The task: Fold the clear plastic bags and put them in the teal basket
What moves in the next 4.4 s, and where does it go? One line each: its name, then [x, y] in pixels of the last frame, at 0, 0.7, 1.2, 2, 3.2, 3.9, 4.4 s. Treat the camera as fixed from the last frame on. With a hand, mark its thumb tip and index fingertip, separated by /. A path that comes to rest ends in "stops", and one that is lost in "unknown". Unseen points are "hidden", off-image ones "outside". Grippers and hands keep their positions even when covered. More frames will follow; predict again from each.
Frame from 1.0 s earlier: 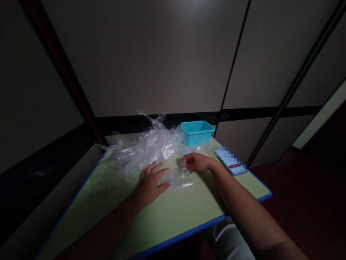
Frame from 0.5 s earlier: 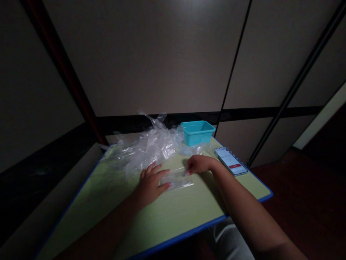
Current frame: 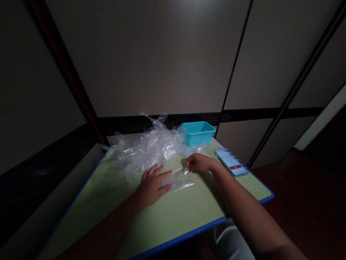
left hand: [169, 186]/[171, 172] [170, 186]/[170, 172] [162, 177]/[163, 176] [162, 176]/[163, 175] [173, 188]/[178, 172] [176, 186]/[175, 164] [174, 188]/[176, 166]
right hand: [189, 170]/[188, 172] [187, 169]/[186, 169] [188, 169]/[185, 168] [185, 168]/[186, 169] [183, 166]/[186, 165] [180, 159]/[185, 162] [181, 153]/[184, 162]

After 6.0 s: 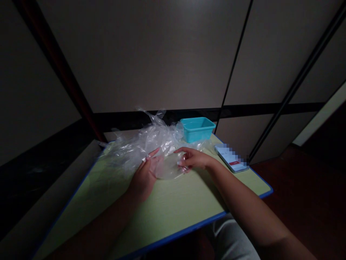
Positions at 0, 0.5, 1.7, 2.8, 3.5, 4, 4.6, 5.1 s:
clear plastic bag: [167, 167] [164, 170] [179, 178] [182, 176] [181, 176] [182, 177] stops
left hand: [152, 155]/[158, 149] [130, 153]/[154, 149] [173, 190]/[179, 176] [176, 187]/[183, 183] [173, 191]/[183, 186] [177, 195]/[184, 179] [179, 194]/[186, 183] [177, 194]/[186, 186]
right hand: [179, 164]/[175, 155] [183, 161]/[182, 156] [196, 158]/[194, 150] [204, 193]/[197, 175] [204, 193]/[197, 175] [204, 192]/[197, 174] [204, 193]/[198, 175] [206, 187]/[200, 169]

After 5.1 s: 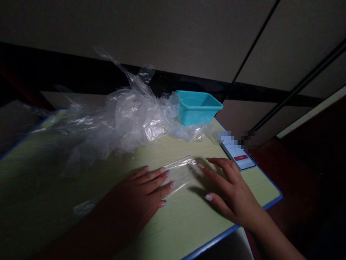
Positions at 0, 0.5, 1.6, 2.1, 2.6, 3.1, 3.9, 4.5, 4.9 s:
clear plastic bag: [174, 178] [174, 177] [192, 177] [175, 177] [169, 177] [170, 178] [165, 175] [164, 177] [158, 181]
left hand: [161, 201]/[175, 188] [162, 200]/[176, 188] [191, 181]/[196, 164] [167, 182]/[174, 163] [168, 186]/[173, 164] [168, 188]/[173, 163] [164, 190]/[169, 160] [163, 193]/[166, 161] [161, 192]/[166, 159]
right hand: [206, 195]/[199, 167] [203, 199]/[194, 176] [203, 200]/[196, 179] [203, 203]/[196, 180] [174, 186]/[172, 158] [186, 167]/[184, 149] [174, 157]/[172, 141] [183, 150]/[183, 133] [168, 182]/[165, 154]

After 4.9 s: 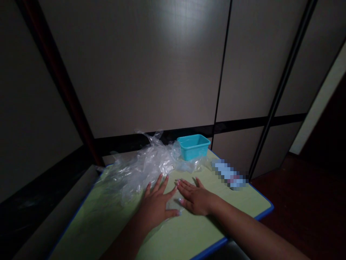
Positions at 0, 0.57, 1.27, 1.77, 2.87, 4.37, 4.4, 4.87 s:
clear plastic bag: [174, 204] [177, 202] [177, 200] [176, 200] [164, 206] [156, 210] [156, 210] [168, 203]
left hand: [177, 214]/[177, 187] [175, 204]/[179, 188] [176, 212]/[175, 188] [178, 209]/[176, 186] [199, 212]/[187, 192] [190, 205]/[177, 187] [189, 204]/[177, 187] [183, 202]/[176, 187]
right hand: [180, 202]/[176, 183] [181, 198]/[176, 183] [186, 188]/[185, 173] [178, 192]/[175, 177] [185, 189]/[181, 175] stops

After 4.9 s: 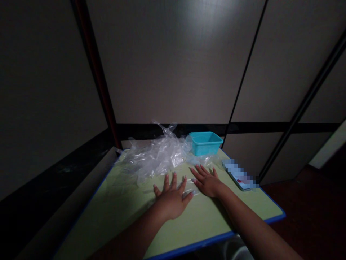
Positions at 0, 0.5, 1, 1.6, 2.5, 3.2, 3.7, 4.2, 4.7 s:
clear plastic bag: [177, 190] [183, 194] [176, 191] [175, 195] [186, 187] stops
left hand: [193, 192]/[186, 177] [202, 207]/[196, 180] [201, 206]/[193, 183] [202, 202]/[197, 181] [188, 190]/[189, 176] [187, 190]/[188, 177] [188, 193]/[185, 177] stops

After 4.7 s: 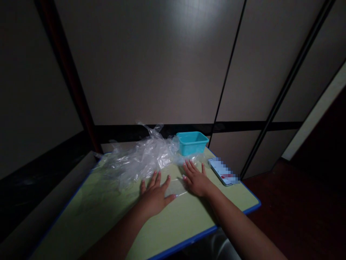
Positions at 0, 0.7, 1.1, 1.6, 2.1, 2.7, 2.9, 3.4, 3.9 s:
clear plastic bag: [173, 189] [172, 189] [161, 193] [157, 195] [163, 192] [166, 190] [167, 190] [160, 193] [162, 193]
left hand: [174, 196]/[170, 177] [172, 192]/[168, 176] [154, 173]/[151, 174] [149, 185]/[145, 186] [143, 175]/[145, 170] [145, 176]/[144, 178] [143, 207]/[141, 196] [139, 203]/[138, 206] [138, 200]/[133, 205]
right hand: [184, 178]/[183, 165] [182, 181]/[181, 169] [182, 179]/[181, 170] [166, 191]/[164, 176] [154, 224]/[145, 221] [149, 223]/[138, 215] [150, 217]/[141, 215] [154, 197]/[153, 202] [157, 200]/[146, 199]

